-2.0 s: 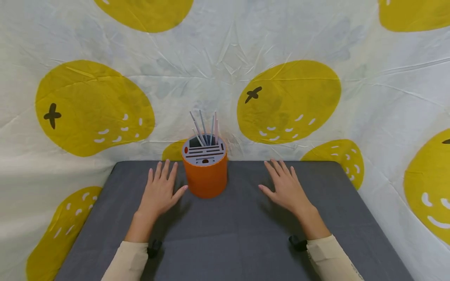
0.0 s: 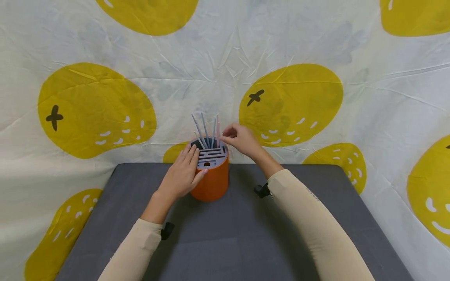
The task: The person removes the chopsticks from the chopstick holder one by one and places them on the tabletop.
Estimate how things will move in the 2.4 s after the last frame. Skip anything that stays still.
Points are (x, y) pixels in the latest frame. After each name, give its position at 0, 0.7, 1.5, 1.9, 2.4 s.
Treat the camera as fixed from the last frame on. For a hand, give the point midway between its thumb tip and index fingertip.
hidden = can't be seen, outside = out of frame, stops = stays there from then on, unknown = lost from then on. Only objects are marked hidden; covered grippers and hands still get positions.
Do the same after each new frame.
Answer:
pink chopstick: (219, 137) (219, 138) (221, 133) (225, 121) (246, 94)
right hand: (226, 137) (222, 139) (226, 124) (234, 105) (256, 80)

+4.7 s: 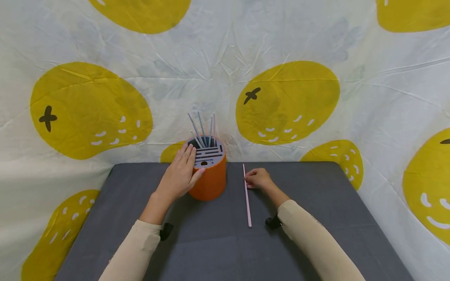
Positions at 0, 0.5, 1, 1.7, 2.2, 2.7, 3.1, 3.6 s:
right hand: (249, 179) (249, 182) (249, 182) (246, 160) (233, 139) (219, 130) (216, 130) (223, 114)

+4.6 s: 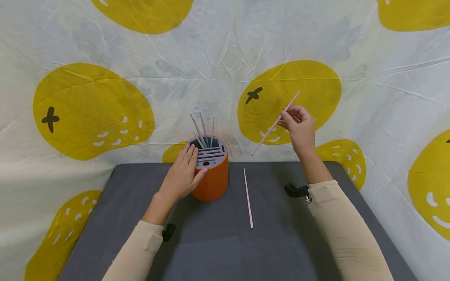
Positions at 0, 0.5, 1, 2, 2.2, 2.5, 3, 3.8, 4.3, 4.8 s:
pink chopstick: (276, 123) (274, 149) (263, 175) (258, 195) (257, 197) stops
right hand: (287, 111) (282, 135) (268, 158) (260, 178) (259, 180) (259, 182) (258, 182) (257, 175) (245, 151) (229, 136)

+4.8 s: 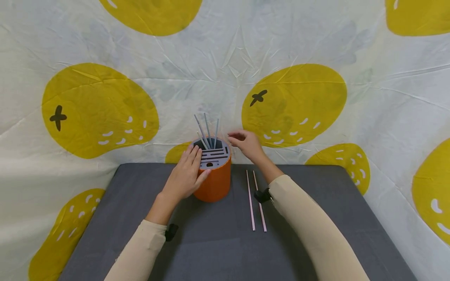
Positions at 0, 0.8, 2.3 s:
blue chopstick: (216, 137) (216, 136) (252, 110)
right hand: (233, 137) (219, 135) (267, 98)

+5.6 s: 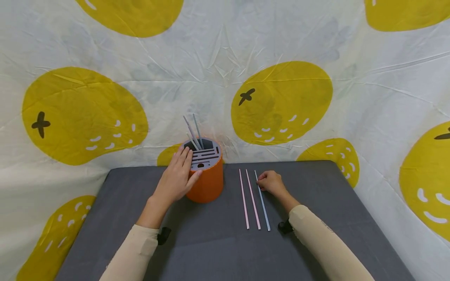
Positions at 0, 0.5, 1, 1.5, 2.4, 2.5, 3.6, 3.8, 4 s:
blue chopstick: (262, 200) (261, 201) (262, 210) stops
blue chopstick: (199, 133) (199, 133) (199, 133) (199, 133) (199, 133) (199, 132) (202, 129) (206, 127) (212, 121)
right hand: (263, 183) (262, 179) (254, 161) (236, 144) (205, 129) (203, 128) (204, 122) (209, 115) (216, 107)

